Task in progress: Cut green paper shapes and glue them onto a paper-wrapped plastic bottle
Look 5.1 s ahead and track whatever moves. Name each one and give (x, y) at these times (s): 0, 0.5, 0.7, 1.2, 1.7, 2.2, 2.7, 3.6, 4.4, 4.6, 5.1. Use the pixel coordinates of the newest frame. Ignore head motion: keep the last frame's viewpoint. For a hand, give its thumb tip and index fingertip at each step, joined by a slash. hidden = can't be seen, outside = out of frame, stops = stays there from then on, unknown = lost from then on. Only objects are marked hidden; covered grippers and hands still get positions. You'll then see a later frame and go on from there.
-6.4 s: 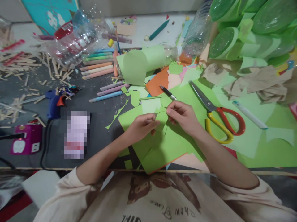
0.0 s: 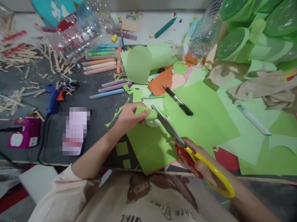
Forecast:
red and yellow handled scissors: (187, 150) (208, 131) (219, 111) (226, 111) stops
small green rounded paper cutout: (147, 113) (140, 101) (131, 95) (132, 97) (149, 110) (150, 109) (162, 119) (133, 94) stops
black pen: (179, 101) (179, 101) (179, 101) (179, 101) (179, 101) (191, 90) (192, 86) stops
pale green arch-shaped paper piece: (154, 120) (154, 120) (154, 120) (154, 120) (154, 120) (154, 120) (154, 120) (154, 120) (155, 112) (155, 112) (151, 104)
thin green paper strip: (153, 97) (153, 97) (153, 97) (153, 97) (153, 97) (153, 97) (153, 97) (153, 97) (153, 97) (153, 95) (147, 88)
left hand: (151, 112)/(145, 118) (146, 99)/(138, 108) (136, 90)/(130, 103) (137, 91)/(131, 102) (153, 105)/(144, 112) (150, 105)/(145, 111) (159, 119)/(155, 124) (127, 95)/(127, 97) (151, 116)/(156, 107) (149, 114)/(158, 107) (145, 108)/(151, 98)
right hand: (204, 168)/(170, 146) (197, 133)/(195, 125) (213, 115)/(217, 109) (186, 121)/(180, 118) (154, 129)/(148, 126) (172, 106)/(170, 95) (163, 119)/(164, 123) (163, 113)/(163, 114) (167, 111)/(176, 116) (166, 112)/(175, 117) (165, 113)/(176, 116)

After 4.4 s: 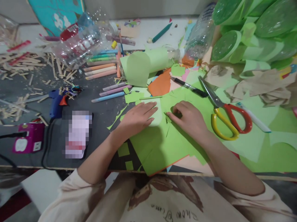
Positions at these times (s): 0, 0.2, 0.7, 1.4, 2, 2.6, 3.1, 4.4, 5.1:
large bright green paper sheet: (204, 113) (204, 113) (204, 113) (204, 113) (204, 113) (182, 110) (164, 108) (169, 131) (169, 135)
pale green arch-shaped paper piece: (155, 113) (156, 113) (151, 105) (149, 100) stops
thin green paper strip: (151, 97) (153, 96) (147, 90) stops
long green paper offcut: hidden hidden hidden (178, 131) (188, 127) (191, 129) (200, 147) hidden hidden
left hand: (152, 117)/(157, 109) (150, 116)/(158, 108) (146, 109)/(151, 100) (148, 110)/(153, 106) (171, 120)/(172, 105) (179, 118)/(177, 125) (132, 108)/(130, 117) (158, 137)/(163, 130) (160, 134)/(168, 123)
right hand: (167, 112)/(177, 117) (167, 113)/(176, 117) (165, 114)/(177, 116) (166, 113)/(174, 114) (177, 111)/(181, 117) (180, 103)/(173, 91) (195, 93)/(188, 87) (176, 105)/(169, 104) (179, 117)/(169, 118)

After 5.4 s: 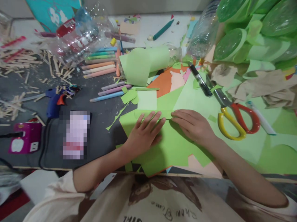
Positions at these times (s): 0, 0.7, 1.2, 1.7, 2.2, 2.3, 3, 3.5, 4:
left hand: (159, 134)/(164, 120) (160, 134)/(161, 116) (159, 135)/(160, 118) (159, 134)/(160, 118) (159, 135)/(160, 119) (159, 134)/(160, 119) (159, 134)/(159, 119) (158, 133)/(160, 115) (157, 133)/(159, 115)
right hand: (177, 121)/(168, 122) (166, 135)/(165, 113) (167, 135)/(164, 115) (169, 132)/(164, 123) (167, 138)/(167, 124) (167, 137)/(166, 124) (167, 137)/(165, 122) (169, 121)/(160, 112) (171, 119)/(160, 110)

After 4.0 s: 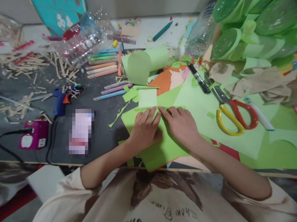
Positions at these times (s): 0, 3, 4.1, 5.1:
red and yellow handled scissors: (228, 106) (212, 146) (193, 138) (203, 144)
large bright green paper sheet: (164, 133) (152, 66) (157, 71) (171, 70)
left hand: (158, 130)/(159, 113) (147, 106)/(136, 105) (149, 108)/(140, 106) (153, 109)/(140, 112)
right hand: (171, 117)/(160, 107) (204, 150)/(191, 146) (190, 144)/(185, 146) (202, 154)/(187, 148)

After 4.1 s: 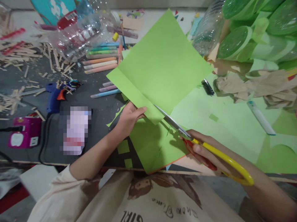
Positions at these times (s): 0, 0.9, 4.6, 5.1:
red and yellow handled scissors: (196, 142) (207, 148) (191, 153) (189, 152)
large bright green paper sheet: (161, 69) (176, 68) (172, 106) (177, 111)
left hand: (150, 108)/(141, 106) (154, 110)/(140, 112) (152, 107)/(144, 116) (161, 116)/(146, 124)
right hand: (192, 148)/(186, 148) (205, 159)/(188, 151) (190, 160)/(175, 149) unknown

